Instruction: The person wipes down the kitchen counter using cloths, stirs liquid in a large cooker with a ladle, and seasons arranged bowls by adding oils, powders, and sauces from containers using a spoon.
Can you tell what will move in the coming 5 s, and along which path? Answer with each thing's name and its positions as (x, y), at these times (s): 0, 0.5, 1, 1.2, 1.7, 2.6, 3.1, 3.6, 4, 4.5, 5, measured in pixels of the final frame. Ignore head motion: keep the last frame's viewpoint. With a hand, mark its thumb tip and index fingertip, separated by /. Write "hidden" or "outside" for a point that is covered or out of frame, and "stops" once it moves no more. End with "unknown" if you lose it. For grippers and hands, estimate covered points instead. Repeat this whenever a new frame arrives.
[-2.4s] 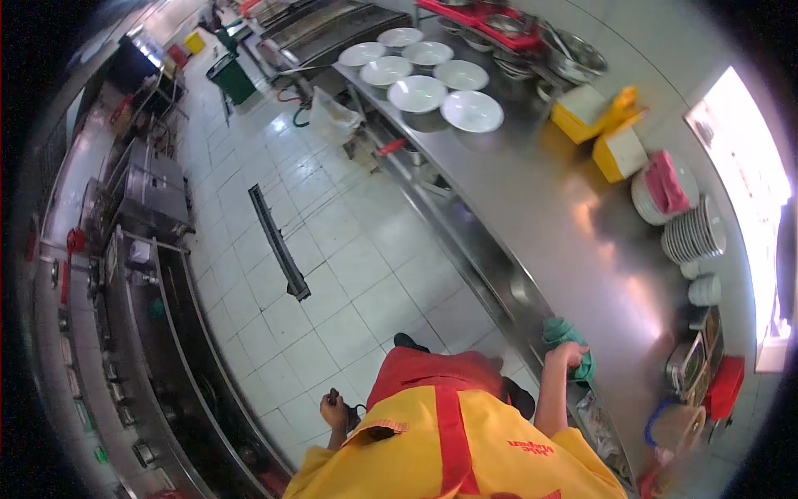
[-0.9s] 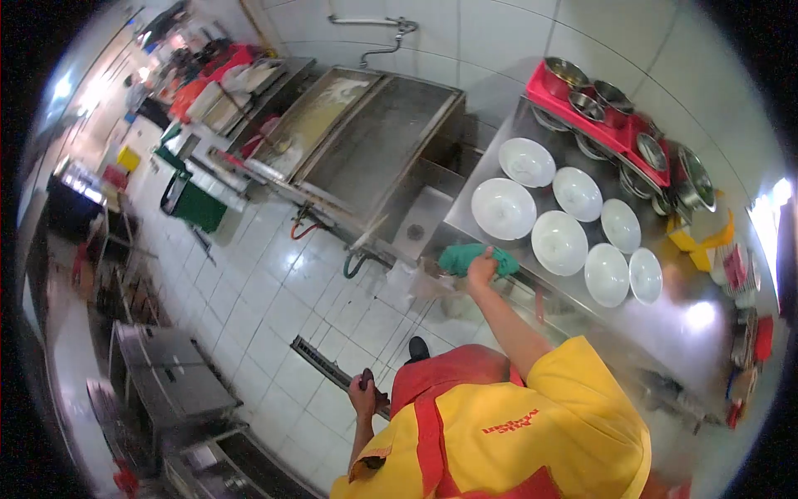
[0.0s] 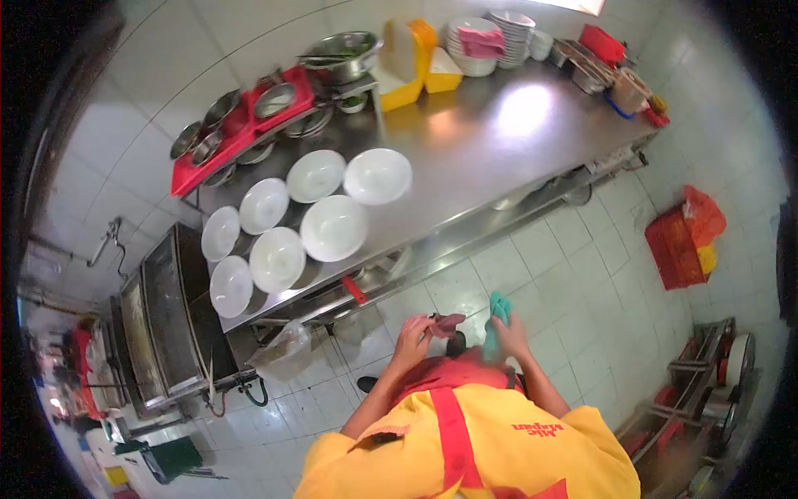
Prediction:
green cloth: (497, 322) (548, 268) (560, 163) (517, 144) (450, 173) hidden hidden hidden hidden hidden hidden
dark maroon cloth: (444, 326) (494, 276) (498, 217) (490, 240) (472, 371) (302, 493) (232, 482) (208, 480) (195, 479) outside outside
left hand: (432, 332)/(434, 323) (500, 250)/(504, 249) (507, 198)/(510, 201) (501, 221)/(500, 221) (479, 375)/(476, 372) outside outside outside outside outside outside
right hand: (494, 318)/(503, 314) (546, 258)/(550, 252) (558, 161)/(559, 151) (508, 143)/(502, 126) (497, 374)/(451, 382) outside (219, 495)/(218, 491) (217, 464)/(217, 460) (187, 490)/(190, 484) outside outside

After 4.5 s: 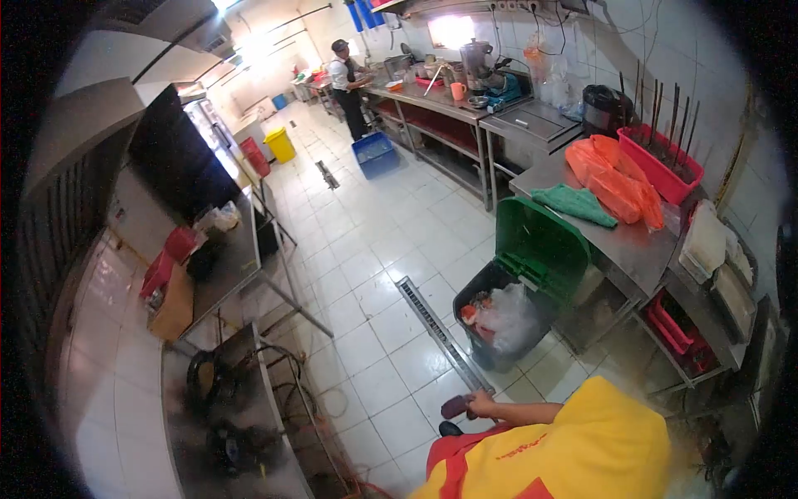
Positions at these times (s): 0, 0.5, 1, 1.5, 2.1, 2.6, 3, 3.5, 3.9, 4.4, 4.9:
dark maroon cloth: (456, 405) (415, 333) (421, 232) (467, 221) (448, 114) (458, 107) (458, 107) (458, 107) hidden hidden hidden
left hand: (428, 473)/(429, 475) (343, 322)/(342, 323) (372, 281)/(371, 284) (384, 196)/(386, 195) (391, 191)/(389, 195) (396, 160)/(396, 163) (428, 162)/(429, 159) (414, 226)/(414, 229) (436, 277)/(439, 275) (448, 414)/(447, 417) (491, 415)/(487, 408)
right hand: (463, 404)/(463, 401) (403, 318)/(405, 322) (418, 217)/(419, 221) (462, 200)/(463, 203) (445, 91)/(449, 92) (431, 146)/(432, 149) (363, 254)/(362, 253) (355, 262)/(353, 263) (345, 328)/(349, 324) (364, 414)/(362, 411) outside

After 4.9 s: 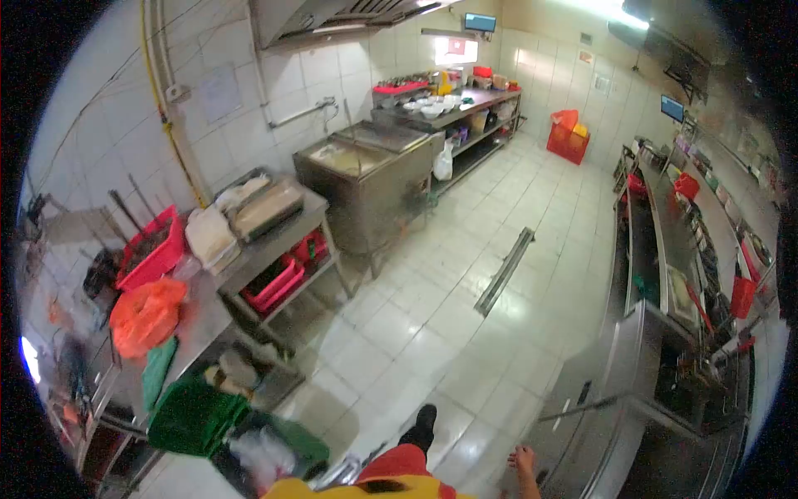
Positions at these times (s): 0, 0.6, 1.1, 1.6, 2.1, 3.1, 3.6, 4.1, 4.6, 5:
long-handled strainer ladle: hidden (348, 133) (348, 133) (348, 133) (349, 121) (374, 130) (374, 123) (377, 131) stops
metal tongs: hidden hidden (435, 138) (435, 138) (424, 127) (377, 143) (374, 150) hidden hidden hidden
left hand: (353, 474)/(347, 477) (407, 270)/(410, 260) (422, 309)/(423, 313) (362, 209)/(361, 206) (331, 115)/(330, 118) (401, 114)/(397, 119) (392, 110)/(390, 116) (401, 108)/(399, 114) stops
right hand: (517, 443)/(515, 445) (506, 359)/(508, 369) (481, 216)/(482, 220) (435, 133)/(436, 126) (436, 126)/(436, 125) (386, 142)/(382, 144) (388, 150)/(388, 149) (388, 146)/(391, 146) stops

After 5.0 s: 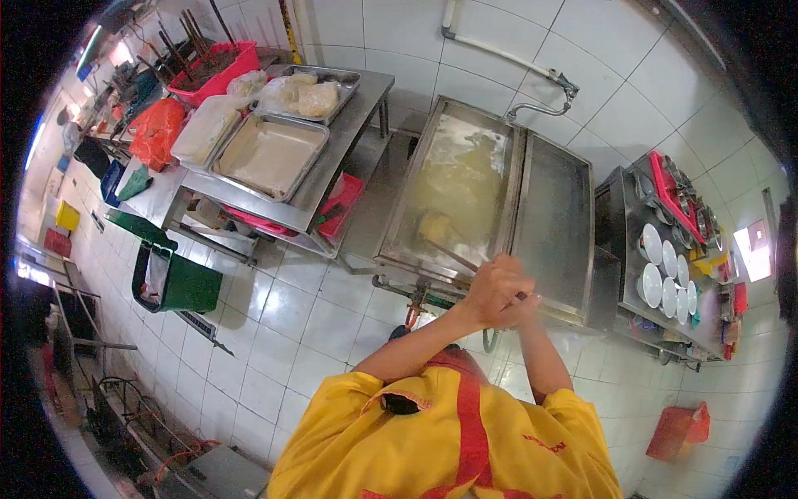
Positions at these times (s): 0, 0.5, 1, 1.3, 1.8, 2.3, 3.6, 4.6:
long-handled strainer ladle: (458, 257) (458, 260) (459, 258) (455, 258) (462, 242) (468, 218) (479, 178) (479, 178)
metal tongs: hidden hidden hidden hidden hidden (440, 234) (560, 279) (560, 279)
left hand: (532, 297)/(521, 296) (536, 304)/(523, 300) (533, 303)/(514, 301) (528, 299)/(507, 300) (501, 280)/(491, 278) (435, 159)/(444, 170) (651, 312)/(653, 310) (686, 198)/(685, 182)
right hand: (477, 272)/(493, 280) (486, 268)/(495, 275) (478, 277)/(485, 279) (478, 275)/(484, 274) (466, 263)/(472, 257) (497, 275)/(499, 269) (627, 343)/(623, 335) (641, 371)/(639, 378)

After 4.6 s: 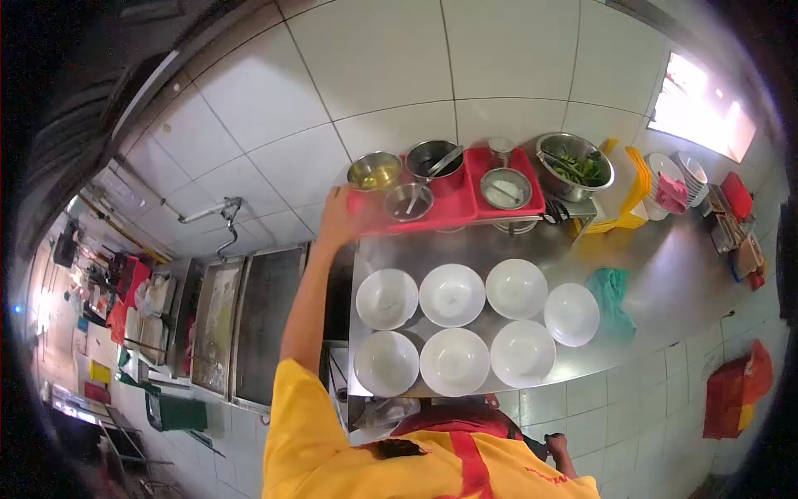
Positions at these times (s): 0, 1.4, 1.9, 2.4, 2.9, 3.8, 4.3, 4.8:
steel pot of yellow oil: (374, 175) (369, 302) (349, 317) (355, 308) (350, 302) (327, 318) (340, 312) (391, 296)
metal spoon: hidden (387, 324) (359, 312) (388, 295) (390, 286) (368, 273) (410, 277) (423, 299)
left hand: (370, 204)/(355, 184) (380, 333)/(355, 277) (374, 346)/(341, 295) (376, 339)/(348, 287) (373, 326)/(342, 278) (350, 341)/(312, 296) (364, 335)/(328, 288) (413, 328)/(389, 270)
right hand: (544, 435)/(546, 443) (378, 343)/(395, 301) (364, 307)/(365, 301) (385, 293)/(387, 294) (394, 271)/(394, 275) (387, 280)/(383, 273) (420, 267)/(420, 268) (427, 296)/(427, 293)

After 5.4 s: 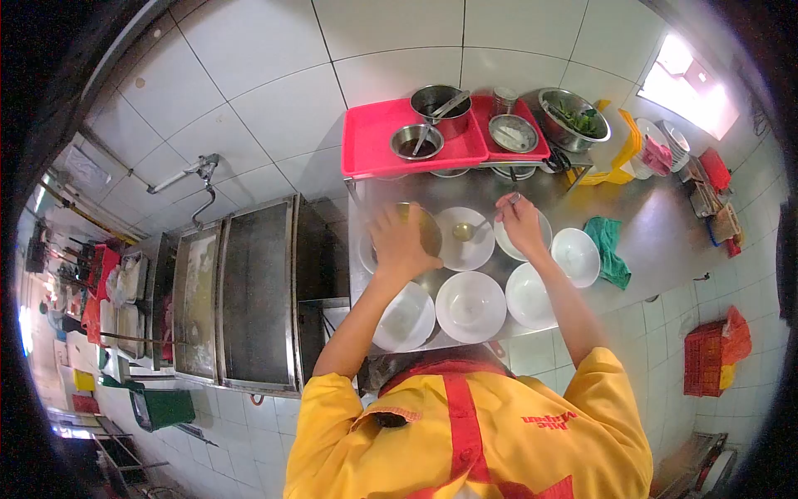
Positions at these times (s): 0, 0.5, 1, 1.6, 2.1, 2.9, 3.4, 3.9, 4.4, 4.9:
steel pot of yellow oil: (410, 233) (403, 239) (417, 234) (483, 225) (495, 217) (486, 228) (525, 227) (571, 237) (575, 236) (580, 237)
metal spoon: (484, 221) (485, 214) (483, 232) (517, 231) (555, 218) (560, 210) (582, 221) (604, 247) (606, 241) (606, 249)
left hand: (435, 263)/(411, 204) (426, 266)/(396, 209) (440, 264)/(411, 205) (493, 264)/(488, 198) (509, 252)/(501, 191) (499, 262)/(486, 200) (534, 263)/(532, 202) (573, 271)/(579, 213) (576, 267)/(584, 212) (579, 271)/(589, 216)
right hand: (505, 203)/(500, 206) (499, 223)/(496, 214) (503, 221)/(502, 220) (526, 225)/(524, 225) (580, 204)/(574, 208) (566, 218)/(567, 214) (598, 221)/(595, 220) (620, 240)/(614, 243) (616, 235)/(611, 237) (617, 244)/(610, 246)

